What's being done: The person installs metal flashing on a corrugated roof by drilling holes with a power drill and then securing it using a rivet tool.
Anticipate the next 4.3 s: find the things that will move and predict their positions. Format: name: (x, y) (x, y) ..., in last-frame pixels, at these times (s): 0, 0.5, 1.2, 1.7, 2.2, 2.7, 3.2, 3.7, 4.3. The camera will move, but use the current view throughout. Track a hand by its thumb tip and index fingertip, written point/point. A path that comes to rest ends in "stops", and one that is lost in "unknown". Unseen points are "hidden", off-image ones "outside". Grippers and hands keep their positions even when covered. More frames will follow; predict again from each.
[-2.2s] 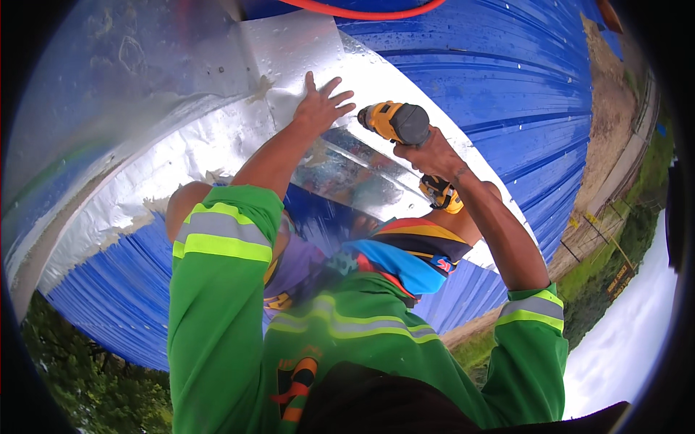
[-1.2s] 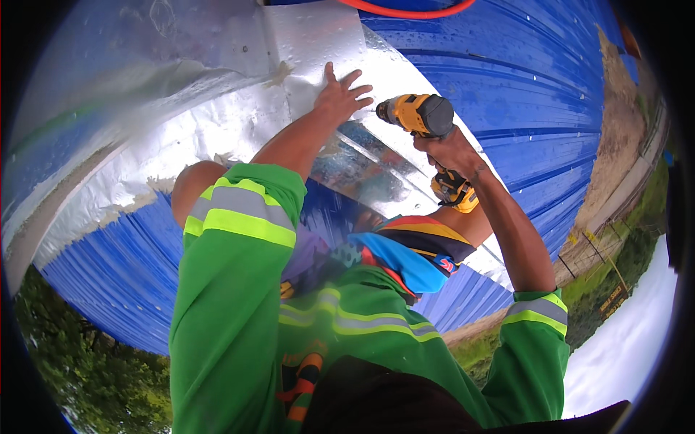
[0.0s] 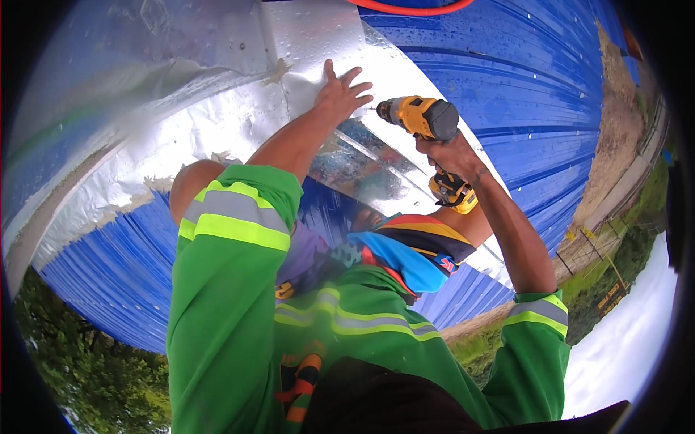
yellow and black cordless drill: (429, 124) (428, 123) (427, 124) (428, 117) (427, 121) (420, 126) (418, 125) (420, 123) (408, 123)

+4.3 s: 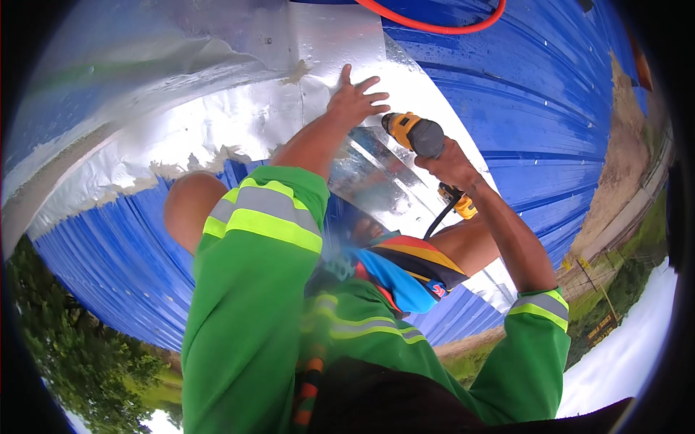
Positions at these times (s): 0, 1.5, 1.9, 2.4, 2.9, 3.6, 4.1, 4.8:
yellow and black cordless drill: (419, 138) (437, 133) (440, 126) (477, 145) (509, 129) (469, 223) (415, 271) (409, 256)
right hand: (416, 163)/(422, 153) (429, 161)/(428, 155) (433, 155)/(428, 142) (466, 174)/(459, 156) (501, 145)/(513, 127) (440, 229)/(467, 228) (400, 264)/(411, 268) (398, 262)/(406, 261)

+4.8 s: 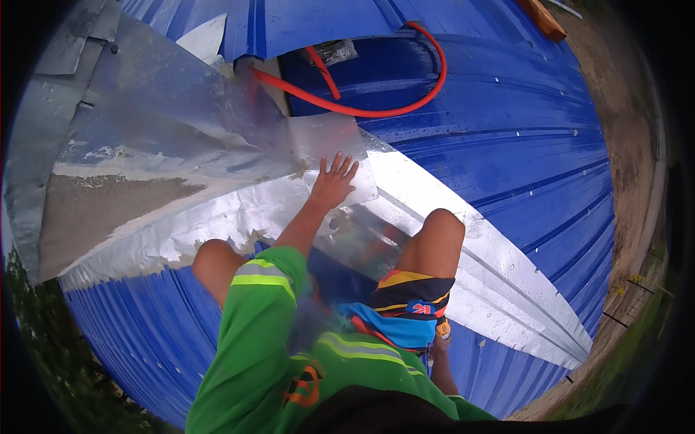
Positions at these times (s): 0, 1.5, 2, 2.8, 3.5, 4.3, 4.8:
silver hand riveter with black grips: (249, 261) (249, 261) (249, 261) (249, 261) (206, 294) (192, 284) (216, 277)
left hand: (354, 187)/(359, 164) (361, 177)/(358, 157) (358, 175)/(358, 153) (235, 270)/(239, 272) (228, 290)/(217, 285) (232, 272)/(222, 235) (246, 262)/(237, 233)
right hand: (432, 334)/(442, 334) (359, 85)/(362, 83) (373, 63)/(373, 64) (358, 222)/(362, 216) (338, 219)/(338, 217) (179, 264)/(166, 258) (196, 256)/(180, 249)

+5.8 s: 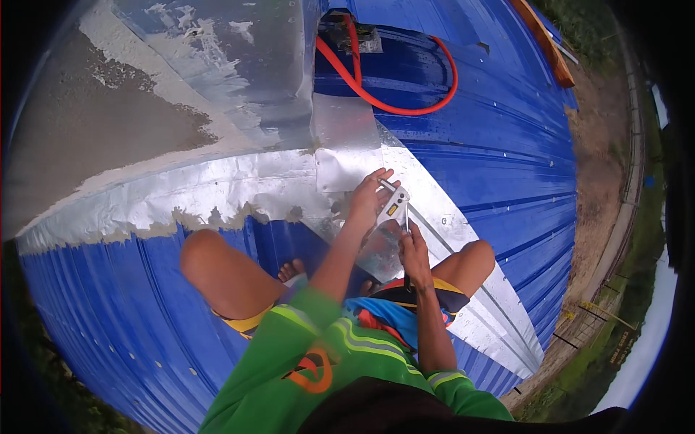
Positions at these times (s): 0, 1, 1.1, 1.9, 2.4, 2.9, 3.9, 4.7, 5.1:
left hand: (374, 174)/(385, 169) (385, 192)/(391, 193) (389, 188)/(392, 184) (375, 187)/(385, 173) (375, 187)/(386, 172) (376, 186)/(388, 173) (378, 243)/(398, 255) (376, 243)/(393, 253) (386, 239)/(396, 256)
right hand: (405, 233)/(403, 222) (405, 218)/(411, 208) (415, 220)/(421, 209) (407, 220)/(414, 203) (411, 224)/(412, 206) (406, 204)/(408, 193) (375, 210)/(379, 221) (381, 211)/(387, 223) (393, 213)/(397, 220)

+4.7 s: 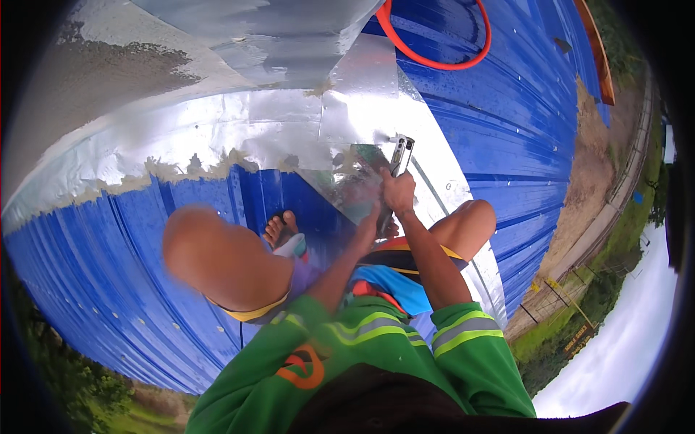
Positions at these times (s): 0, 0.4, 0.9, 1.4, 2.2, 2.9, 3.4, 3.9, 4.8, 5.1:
silver hand riveter with black grips: (399, 165) (404, 166) (397, 165) (395, 161) (406, 165) (402, 166) (396, 162) (441, 190) (467, 152) (356, 70)
left hand: (375, 202)/(391, 214) (386, 200)/(394, 218) (399, 213)/(386, 203) (391, 214)/(380, 207) (389, 201)/(395, 215) (389, 201)/(393, 205) (396, 220)/(378, 204) (406, 219)/(403, 201) (410, 193)/(392, 188) (257, 162)/(240, 137)
right hand: (384, 167)/(388, 181) (399, 173)/(401, 180) (382, 171)/(385, 186) (382, 166)/(386, 181) (399, 174)/(396, 180) (388, 168)/(385, 181) (376, 170)/(381, 184) (436, 182)/(421, 185) (489, 189)/(465, 183) (504, 239)/(499, 226)

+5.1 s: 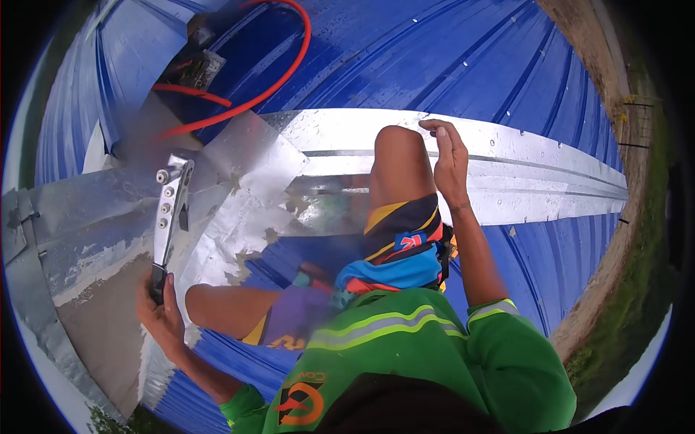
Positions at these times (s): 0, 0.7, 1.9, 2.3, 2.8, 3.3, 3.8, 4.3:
yellow and black cordless drill: hidden (450, 243) (459, 194) (478, 197) (521, 202) (348, 84) (305, 121) (330, 141)
silver hand riveter with black grips: (169, 208) (206, 288) hidden hidden hidden hidden hidden hidden
left hand: (166, 277)/(156, 274) (221, 333)/(215, 326) (273, 158)/(271, 149) (269, 176)/(283, 153) (277, 177)/(283, 151) (278, 164)/(279, 141) unknown
right hand: (443, 130)/(427, 123) (432, 257)/(441, 254) (445, 209)/(449, 209) (456, 209)/(460, 207) (513, 205)/(526, 197) (356, 111)/(368, 104) (312, 143)/(327, 136) (326, 165)/(337, 155)

